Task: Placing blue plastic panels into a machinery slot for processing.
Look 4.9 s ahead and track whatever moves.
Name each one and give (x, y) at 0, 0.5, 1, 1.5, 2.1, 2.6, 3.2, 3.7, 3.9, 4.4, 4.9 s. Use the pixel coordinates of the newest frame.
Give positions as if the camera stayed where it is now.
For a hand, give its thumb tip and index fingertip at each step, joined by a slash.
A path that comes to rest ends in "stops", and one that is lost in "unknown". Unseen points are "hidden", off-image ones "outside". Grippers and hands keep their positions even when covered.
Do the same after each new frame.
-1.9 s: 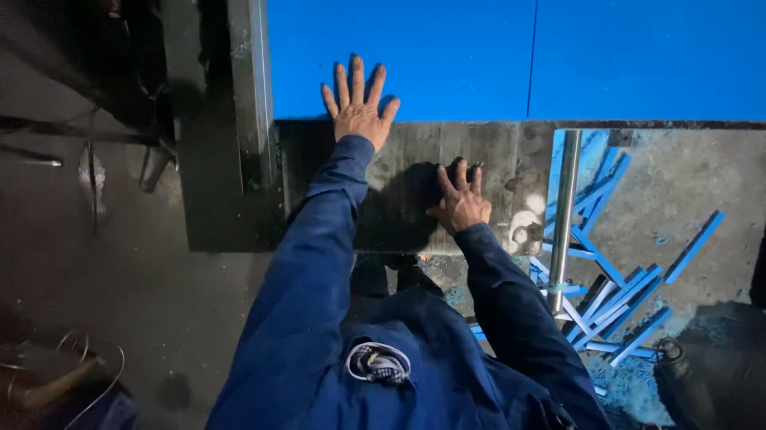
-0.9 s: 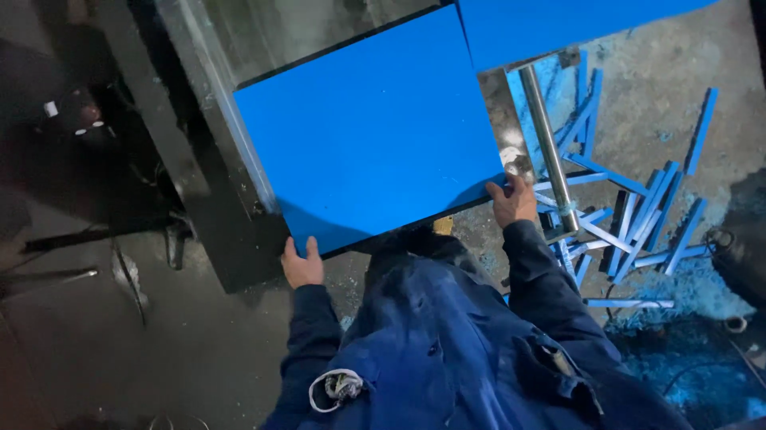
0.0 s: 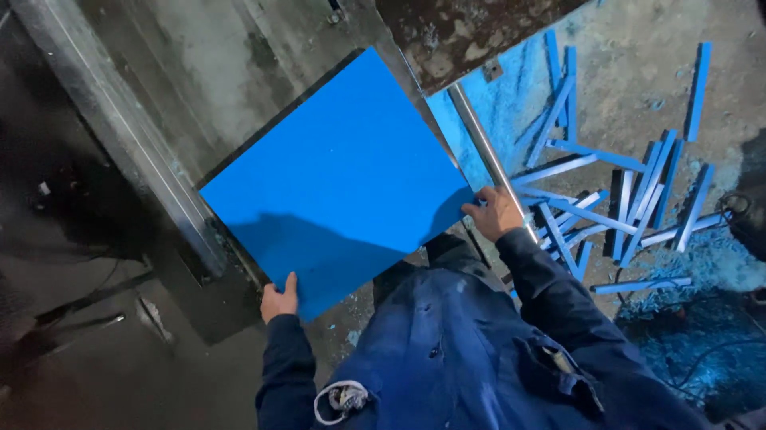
blue plastic panel: (339, 185) (363, 174) (474, 64) outside stops
left hand: (293, 275)/(274, 286) (306, 274)/(290, 290) (406, 170)/(389, 170) (479, 163)/(467, 139) (308, 243)/(286, 230) (311, 246)/(286, 217) (319, 239)/(291, 204) (314, 244)/(287, 205) (314, 242)/(287, 202) stops
right hand: (464, 207)/(478, 197) (491, 197)/(497, 191) (596, 118)/(606, 112) (521, 202)/(534, 188) (365, 222)/(356, 186) (354, 228)/(346, 193) (355, 207)/(360, 187) (359, 209)/(357, 204) (346, 212)/(357, 190) (348, 219)/(350, 186) (343, 220)/(345, 190)

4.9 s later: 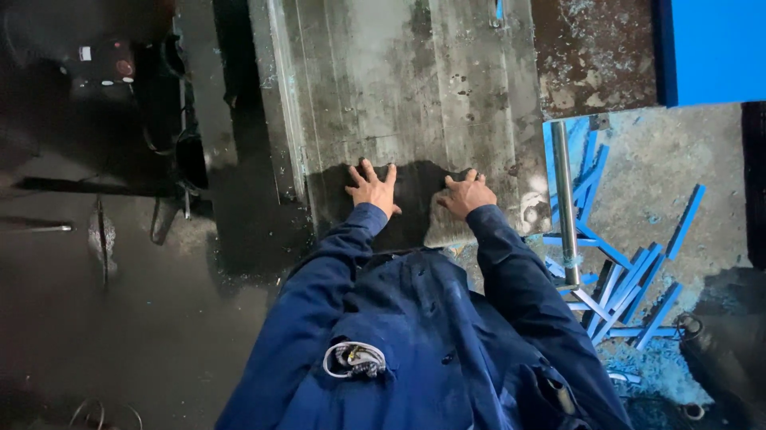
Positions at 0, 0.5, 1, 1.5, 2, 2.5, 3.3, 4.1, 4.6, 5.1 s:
left hand: (398, 212)/(392, 164) (397, 213)/(390, 158) (397, 214)/(387, 162) (397, 213)/(382, 166) (398, 213)/(378, 162) (398, 213)/(377, 162) (398, 213)/(378, 166) (398, 213)/(379, 163) (405, 100)/(382, 60) (392, 66)/(365, 28)
right hand: (438, 201)/(447, 176) (434, 195)/(443, 158) (434, 197)/(449, 153) (435, 198)/(453, 149) (435, 199)/(449, 154) (435, 198)/(455, 149) (435, 195)/(455, 149) (434, 196)/(454, 150) (433, 195)/(456, 145) (428, 83)/(435, 46)

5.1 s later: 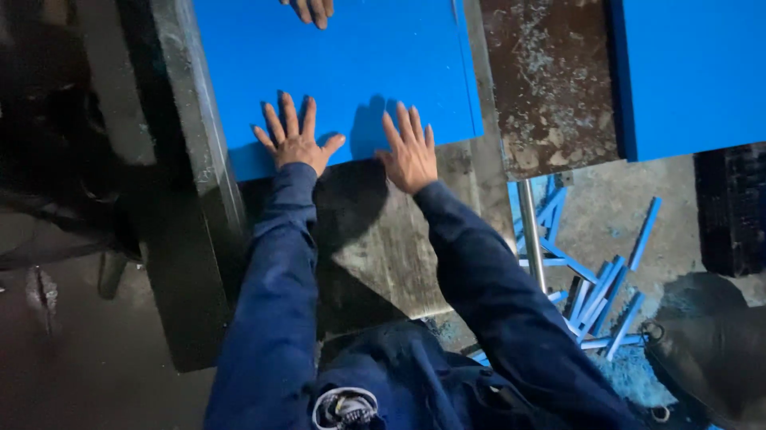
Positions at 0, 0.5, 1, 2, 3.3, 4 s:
blue plastic panel: (341, 74) (331, 109) (370, 213) (393, 231) (548, 286) outside
thin blue plastic strip: (468, 66) (468, 66) (468, 66) (598, 325) (661, 389) (661, 389)
left hand: (343, 139)/(310, 98) (348, 164)/(314, 123) (368, 257)/(336, 220) (293, 306)/(256, 296) (343, 302)/(341, 321) (580, 170)/(565, 159)
right hand: (384, 155)/(389, 117) (370, 160)/(385, 122) (393, 249)/(407, 213) (589, 327)/(601, 331) (594, 303)/(587, 304) (596, 321)/(599, 324)

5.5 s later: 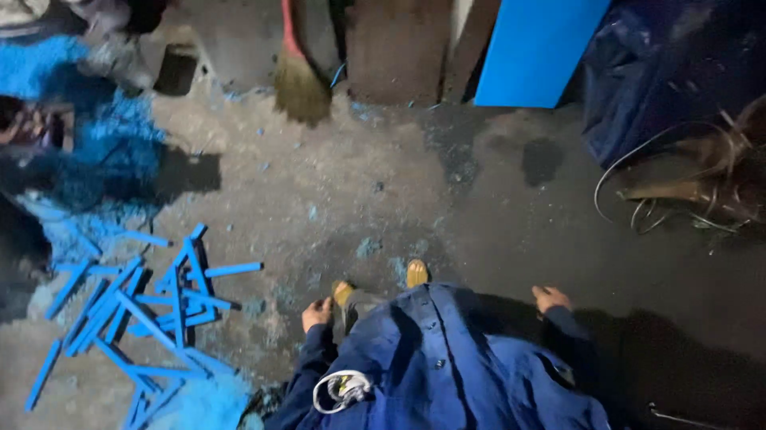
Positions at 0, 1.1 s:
left hand: (331, 294)/(323, 298) outside
right hand: (532, 286)/(535, 291) (594, 126)/(591, 138)

